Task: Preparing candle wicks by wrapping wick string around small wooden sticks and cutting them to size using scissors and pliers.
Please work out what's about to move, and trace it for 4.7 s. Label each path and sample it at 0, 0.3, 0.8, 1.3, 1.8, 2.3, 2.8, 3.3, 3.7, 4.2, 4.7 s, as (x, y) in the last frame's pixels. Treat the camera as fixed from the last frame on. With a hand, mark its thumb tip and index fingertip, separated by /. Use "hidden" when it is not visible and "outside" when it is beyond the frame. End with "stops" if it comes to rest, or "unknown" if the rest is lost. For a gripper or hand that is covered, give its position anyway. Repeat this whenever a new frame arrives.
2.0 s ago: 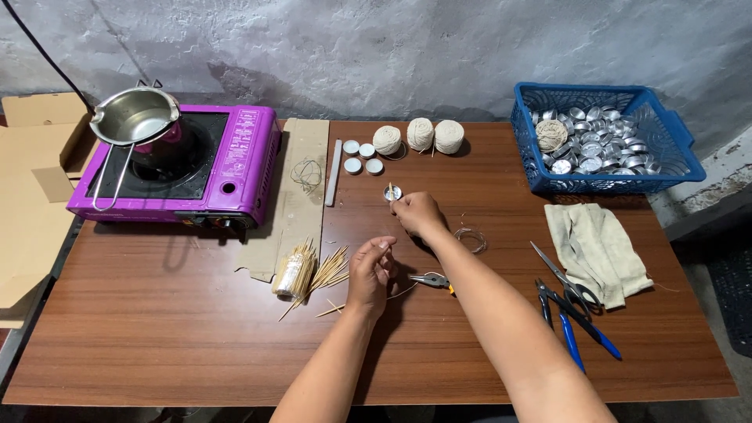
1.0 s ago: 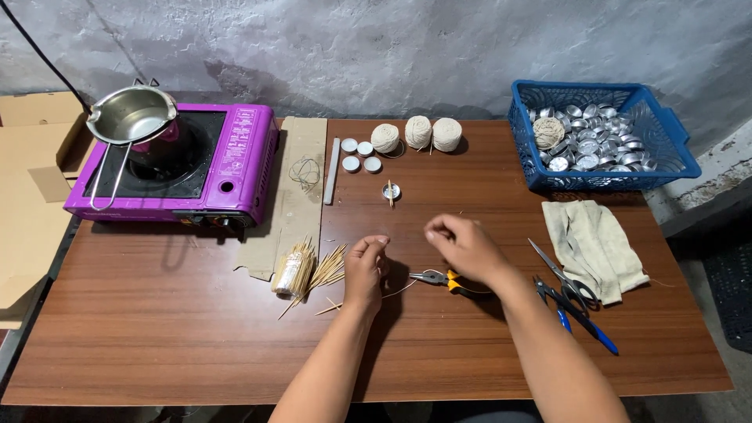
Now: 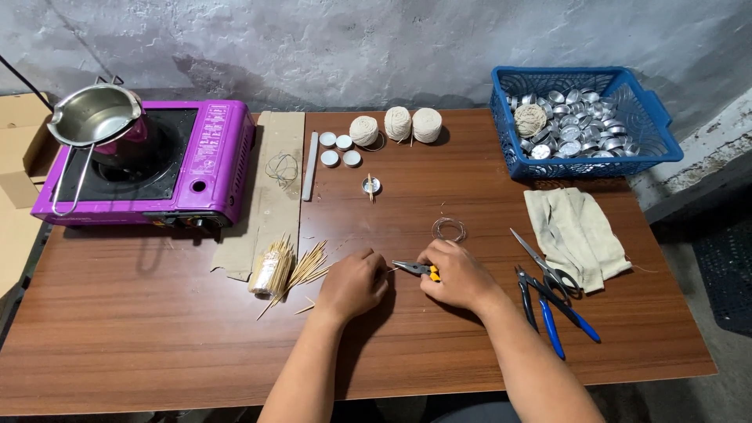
black-handled scissors: (546, 269) (546, 269) (546, 269) (546, 269) (546, 269) (546, 269) (546, 269) (550, 275) (572, 273) (464, 328) (452, 316)
length of white wick string: (390, 270) (401, 265) (396, 255) (396, 251) (401, 265) (408, 264) (408, 265) (409, 267) (409, 266) (412, 269) (415, 274)
left hand: (385, 279)/(381, 271) (384, 275)/(383, 273) (384, 259)/(382, 255) (385, 253)/(384, 252) (406, 267)/(406, 242) (407, 266)/(407, 268) (402, 268)/(401, 269) (403, 272)/(403, 273) (404, 271)/(404, 272) (404, 271)/(402, 276) (408, 276)/(406, 279)
right hand: (424, 280)/(422, 266) (427, 269)/(426, 256) (428, 268)/(428, 253) (413, 258)/(408, 259) (411, 259)/(410, 265) (414, 254)/(419, 267) (541, 247)/(535, 240) (560, 289)/(557, 270) (574, 291)/(574, 266) (460, 346)/(446, 318) (441, 331)/(436, 312)

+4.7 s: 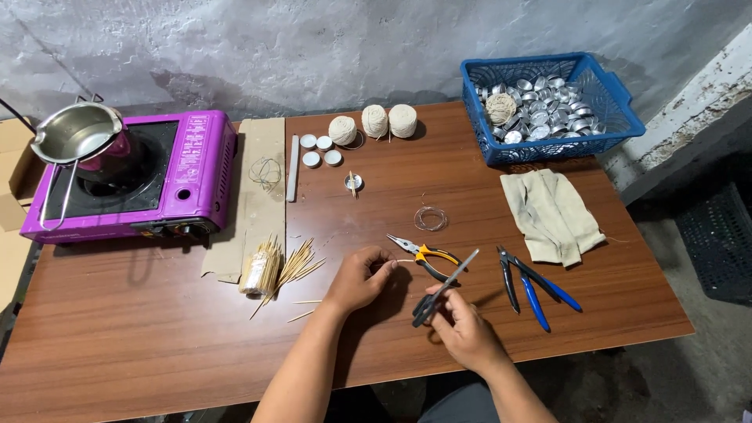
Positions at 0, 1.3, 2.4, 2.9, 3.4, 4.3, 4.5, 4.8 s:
black-handled scissors: (437, 295) (434, 290) (427, 304) (427, 304) (419, 304) stops
length of white wick string: (401, 261) (394, 251) (393, 249) (390, 246) (395, 252) (405, 260) stops
left hand: (394, 263)/(393, 267) (388, 255)/(387, 262) (387, 253)/(388, 256) (386, 250)/(388, 250) (392, 255)/(393, 257) (401, 264)/(399, 269) stops
right hand: (429, 313)/(424, 295) (436, 302)/(433, 296) (416, 319)/(410, 290) (422, 323)/(413, 312) stops

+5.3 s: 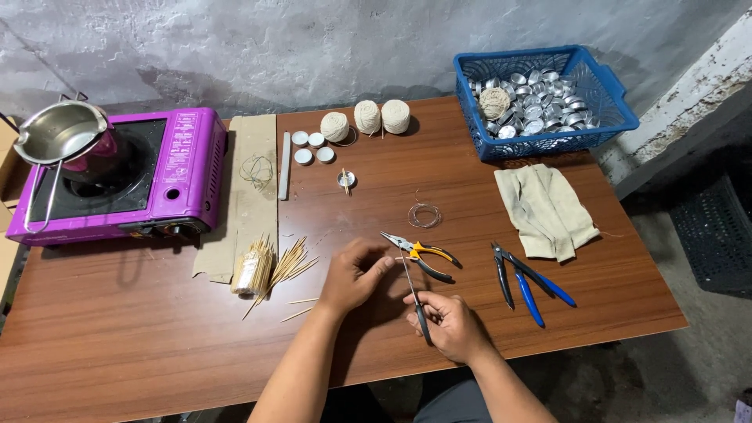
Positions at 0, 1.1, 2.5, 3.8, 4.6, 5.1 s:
black-handled scissors: (416, 301) (409, 306) (535, 219) (539, 225) stops
length of white wick string: (398, 258) (371, 279) (371, 279) (379, 283) stops
small wooden sticks: hidden hidden (358, 249) (377, 260) stops
left hand: (391, 259)/(388, 250) (286, 274)/(293, 272) (362, 260)/(362, 254) (380, 270)/(382, 261) (376, 267)/(376, 255) (378, 271)/(378, 262)
right hand: (409, 318)/(402, 306) (402, 325)/(399, 301) (535, 242)/(540, 229) (392, 262)/(375, 244) (392, 261)/(386, 240) (386, 264)/(384, 258)

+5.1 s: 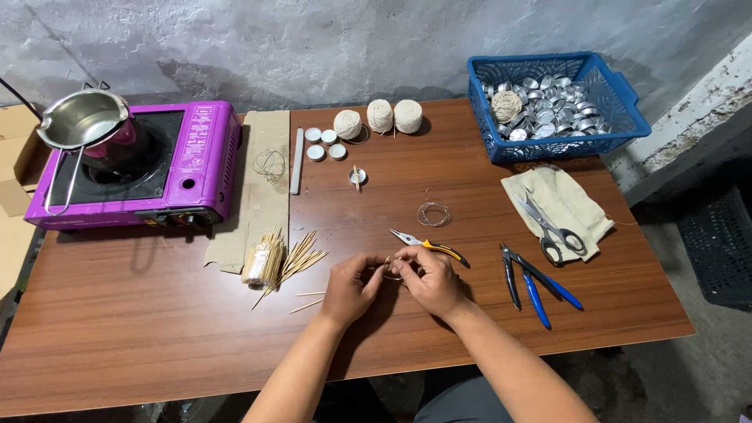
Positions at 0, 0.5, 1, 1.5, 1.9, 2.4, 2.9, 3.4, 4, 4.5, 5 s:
right hand: (394, 262)/(392, 256) (389, 266)/(390, 263) (389, 266)/(388, 259) (390, 267)/(386, 249) (390, 264)/(384, 262) (398, 257)/(394, 257) (391, 260)/(383, 258) (388, 265)/(382, 247) (391, 263)/(388, 251) (395, 264)/(392, 261) (392, 267)/(394, 239)

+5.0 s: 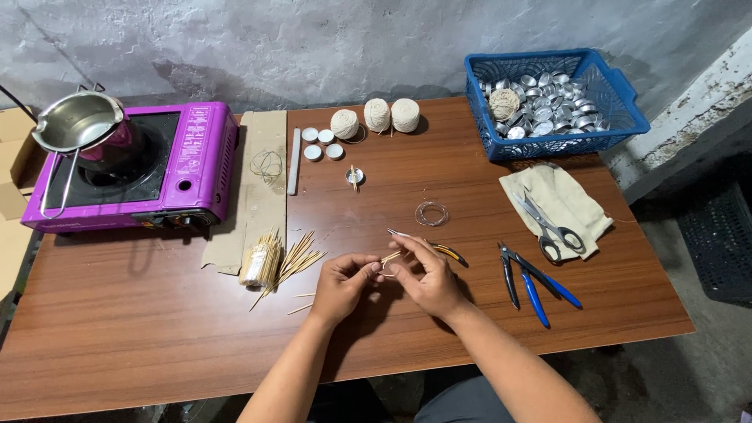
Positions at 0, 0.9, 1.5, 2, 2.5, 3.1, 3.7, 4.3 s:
left hand: (379, 265)/(380, 258) (388, 275)/(391, 275) (385, 269)/(389, 273) (383, 270)/(387, 275) (384, 270)/(387, 275) (388, 270)/(390, 269) (384, 280)/(385, 278) (386, 271)/(391, 274)
right hand: (390, 267)/(391, 239) (391, 264)/(391, 265) (384, 270)/(379, 267) (387, 266)/(385, 270) (389, 266)/(392, 271) (390, 263)/(387, 264) (390, 266)/(387, 267) (401, 253)/(394, 250)

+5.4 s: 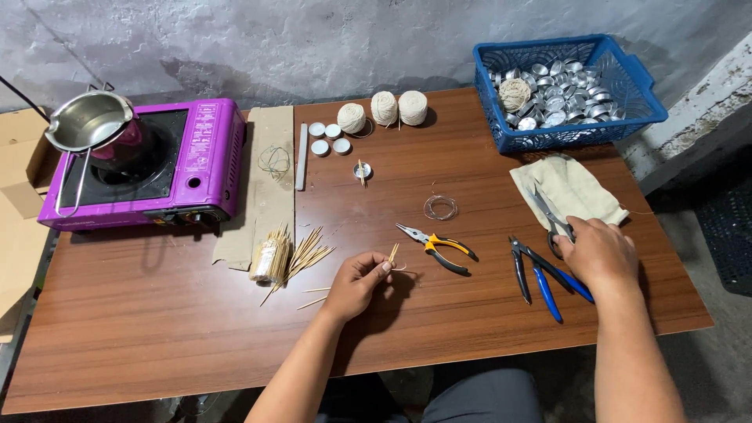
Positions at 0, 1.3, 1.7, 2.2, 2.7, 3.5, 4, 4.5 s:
black-handled scissors: (555, 220) (525, 240) (425, 294) (422, 301) stops
right hand: (557, 236)/(569, 221) (526, 269)/(511, 236) (440, 317)/(414, 303) (438, 316)/(412, 311) (432, 315)/(411, 313) (429, 316)/(411, 314) stops

